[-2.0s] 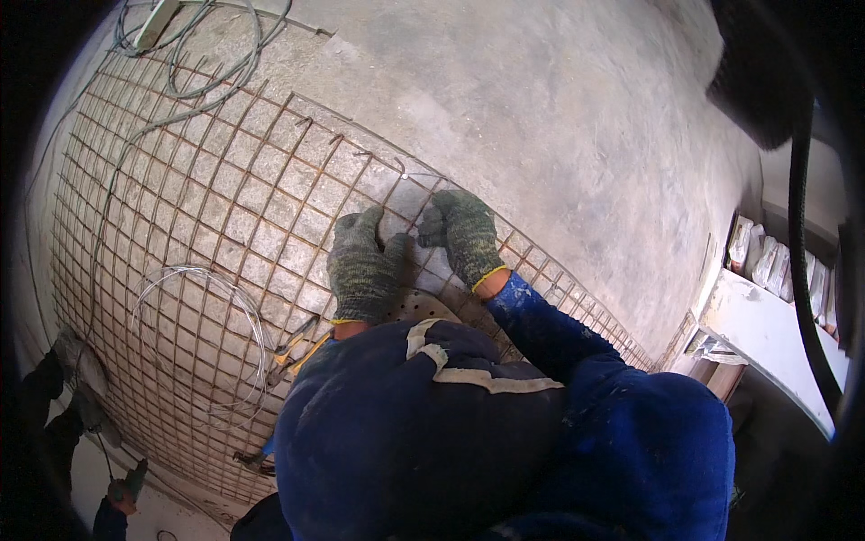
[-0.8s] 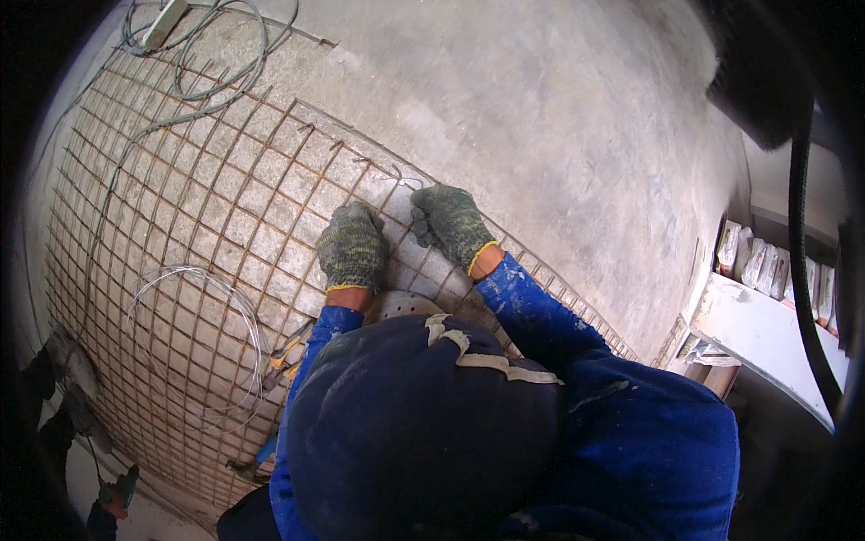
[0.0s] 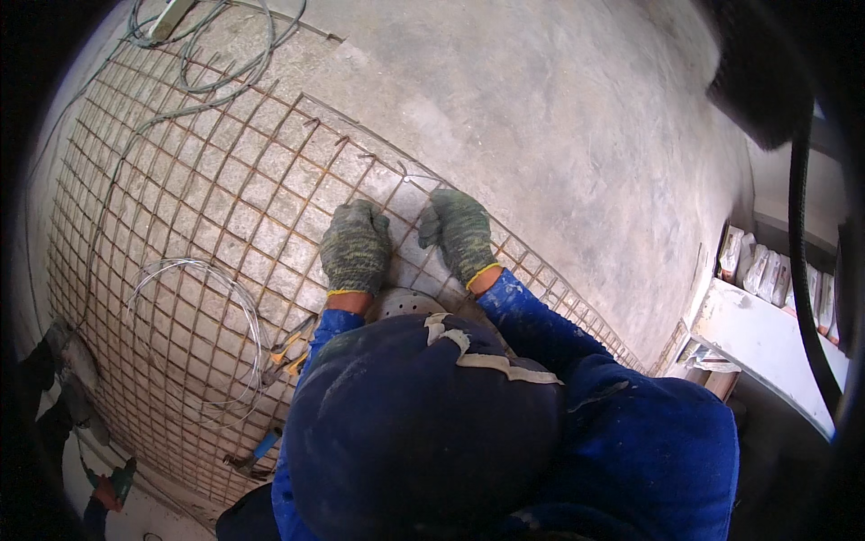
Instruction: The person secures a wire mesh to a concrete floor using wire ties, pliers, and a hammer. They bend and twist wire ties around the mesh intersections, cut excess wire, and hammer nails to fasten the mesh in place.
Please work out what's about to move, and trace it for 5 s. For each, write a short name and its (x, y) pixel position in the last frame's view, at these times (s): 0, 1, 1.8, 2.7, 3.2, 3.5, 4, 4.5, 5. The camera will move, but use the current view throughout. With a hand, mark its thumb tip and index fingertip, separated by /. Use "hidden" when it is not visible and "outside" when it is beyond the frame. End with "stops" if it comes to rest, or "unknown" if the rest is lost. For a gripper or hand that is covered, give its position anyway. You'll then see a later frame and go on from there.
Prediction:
short wire tie: (419, 180) (418, 181) (419, 187) (420, 186) (418, 182) (416, 180) (411, 184) (395, 195) (395, 195)
left hand: (382, 218)/(368, 216) (385, 226)/(371, 216) (400, 227)/(397, 225) (413, 238)/(396, 211) (397, 232)/(376, 210) (409, 241)/(381, 208) (400, 236)/(382, 199) (396, 224)/(389, 213) (397, 237)/(392, 240)
right hand: (437, 194)/(428, 206) (444, 191)/(428, 210) (431, 239)/(434, 221) (443, 209)/(441, 208) (433, 197)/(423, 214) (430, 206)/(425, 204) (412, 229)/(417, 217) (439, 242)/(428, 226) (432, 228)/(428, 221)

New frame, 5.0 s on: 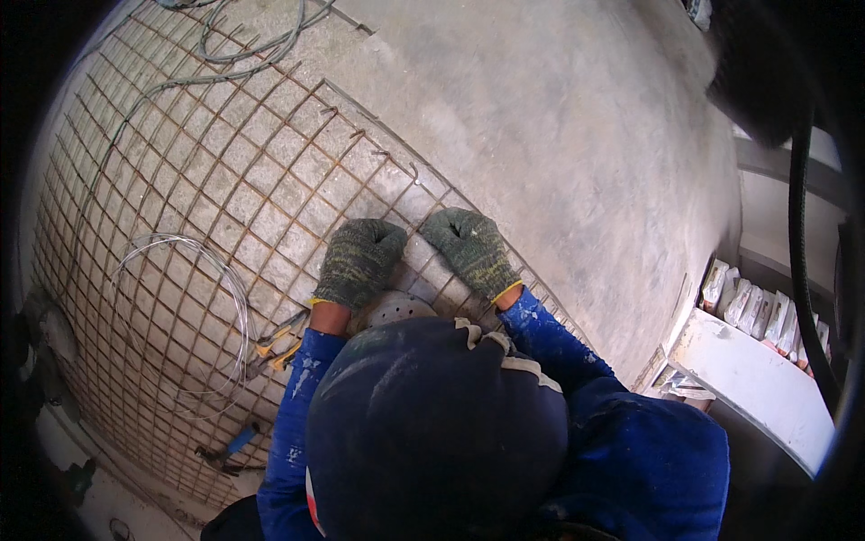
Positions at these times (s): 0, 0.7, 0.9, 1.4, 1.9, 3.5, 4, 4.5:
left hand: (401, 239)/(393, 241) (414, 251)/(418, 248) (420, 249)/(422, 249) (423, 246)/(419, 238) (313, 219)/(288, 199) (304, 216)/(284, 201) (445, 238)/(448, 243) (409, 249)/(417, 247)
right hand: (435, 234)/(431, 226) (440, 229)/(438, 224) (446, 223)/(442, 221) (468, 208)/(470, 210) (485, 186)/(489, 193) (470, 210)/(463, 214) (460, 205)/(444, 207) (451, 177)/(432, 173)

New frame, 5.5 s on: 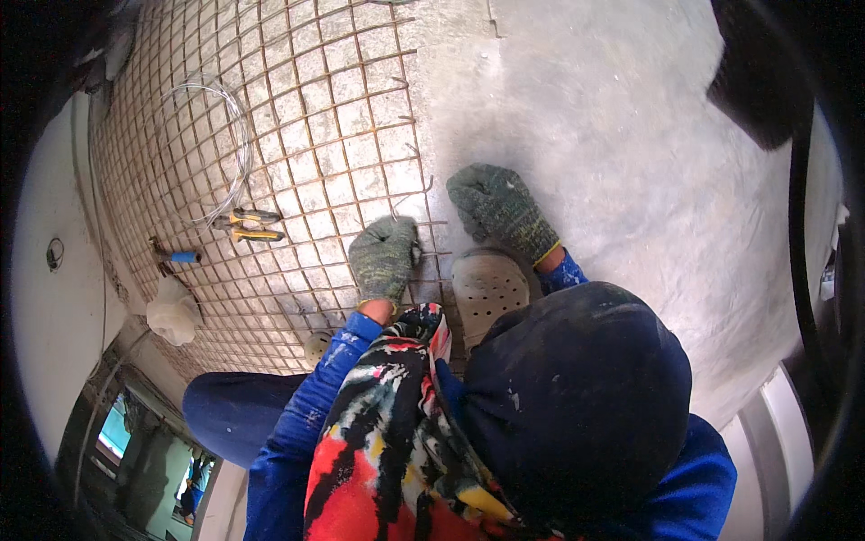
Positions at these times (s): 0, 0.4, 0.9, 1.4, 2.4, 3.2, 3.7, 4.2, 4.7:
short wire tie: (397, 206) (405, 197) (400, 196) (401, 197) (390, 190) (396, 192) (399, 194) (398, 194) (405, 195)
left hand: (412, 225)/(413, 237) (411, 211)/(400, 203) (405, 203)/(397, 202) (406, 212)/(399, 204) (393, 202)/(388, 201) (392, 201)/(387, 199) (396, 205)/(393, 208) (395, 203)/(392, 203) (403, 206)/(401, 208)
right hand: (464, 209)/(451, 192) (465, 213)/(450, 191) (465, 209)/(451, 188) (463, 215)/(449, 191) (423, 186)/(425, 171) (430, 186)/(431, 171) (429, 179)/(427, 164) (425, 186)/(425, 163) (436, 187)/(432, 159)

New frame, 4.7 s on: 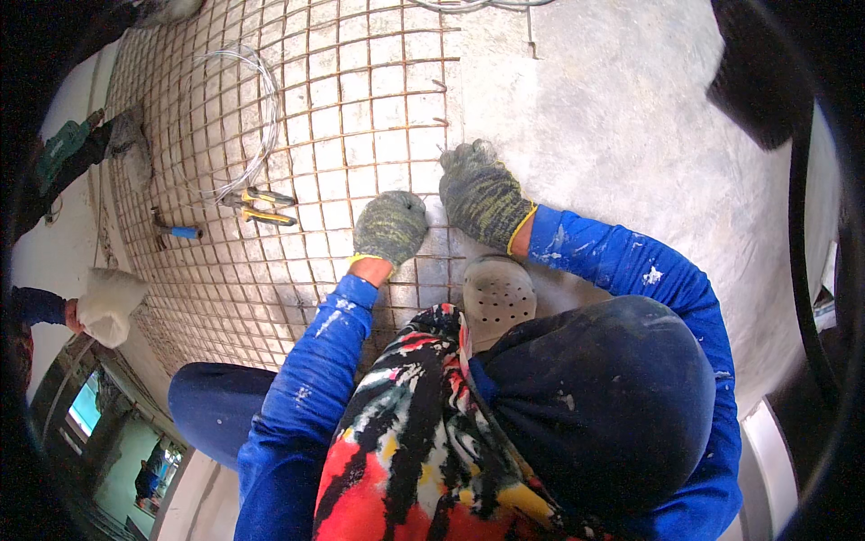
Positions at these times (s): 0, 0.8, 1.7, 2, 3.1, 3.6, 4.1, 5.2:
short wire tie: (432, 195) (442, 196) (428, 195) (427, 193) (450, 191) (439, 193) (443, 196) hidden
left hand: (420, 212)/(416, 214) (426, 212)/(423, 207) (420, 207)/(416, 210) (418, 201)/(412, 204) (433, 209)/(428, 210) (426, 204)/(420, 204) (432, 208)/(421, 220) (448, 205)/(445, 203)
right hand: (455, 196)/(453, 170) (470, 184)/(476, 177) (440, 196)/(442, 176) (438, 205)/(440, 183) (473, 190)/(479, 182) (459, 205)/(459, 199) (468, 208)/(467, 203) (449, 215)/(450, 205)

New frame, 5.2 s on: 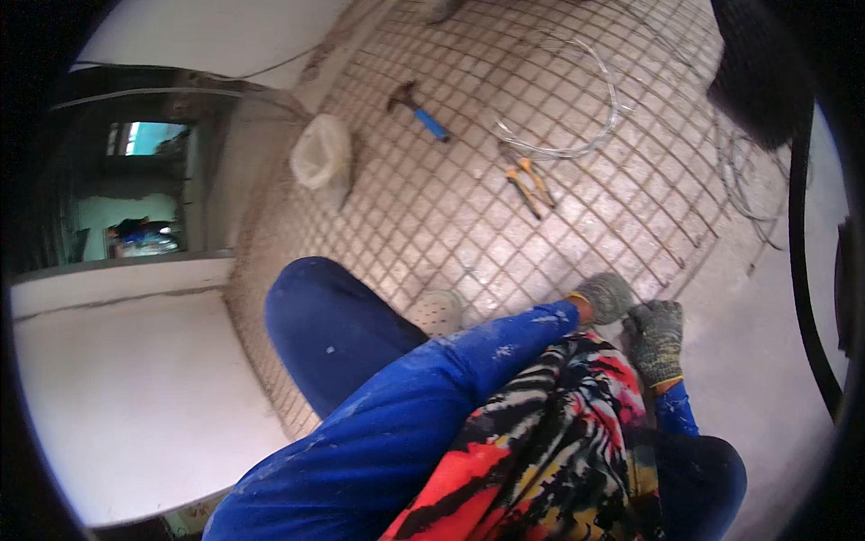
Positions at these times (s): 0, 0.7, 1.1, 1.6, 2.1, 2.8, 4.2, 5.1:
yellow-handled pliers: (524, 179) (516, 168) (512, 174) (641, 341) (645, 332) (640, 327) (621, 352) (629, 353)
left hand: (621, 312)/(617, 308) (638, 332)/(635, 325) (639, 340)/(637, 333) (636, 325)/(631, 318) (629, 319)/(633, 319) (619, 324)/(622, 320) (625, 315)/(628, 308) (629, 317)/(630, 310)
right hand: (630, 320)/(635, 315) (527, 202)/(538, 184) (521, 187)/(545, 210) (632, 360)/(642, 372) (642, 375)/(655, 355) (633, 374)/(642, 360) (612, 367)/(610, 356) (627, 389)/(623, 379)

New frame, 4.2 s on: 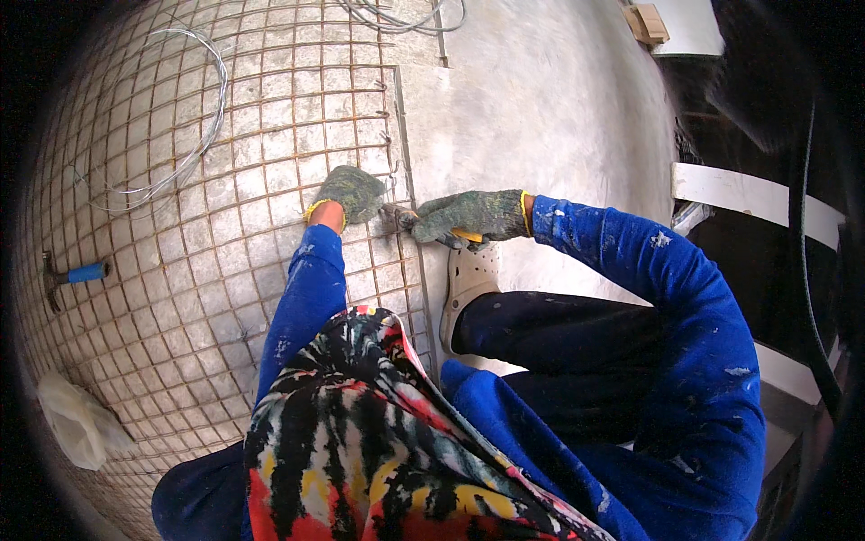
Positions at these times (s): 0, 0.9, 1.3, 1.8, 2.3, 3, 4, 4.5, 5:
yellow-handled pliers: (422, 225) (420, 217) (425, 208) (436, 206) (424, 221) (442, 195) (407, 201) stops
left hand: (374, 201)/(370, 195) (379, 199)/(372, 194) (376, 205)/(366, 207) (380, 195)/(367, 201) (374, 184)/(361, 188) (381, 182)/(368, 179) (384, 174)/(376, 173) stops
right hand: (431, 242)/(413, 237) (452, 237)/(438, 236) (465, 230)/(450, 229) (474, 230)/(451, 224) (453, 247)/(432, 239) (470, 248)/(456, 209) (421, 253)/(419, 224) (409, 228)/(412, 194) (407, 240)/(411, 207)

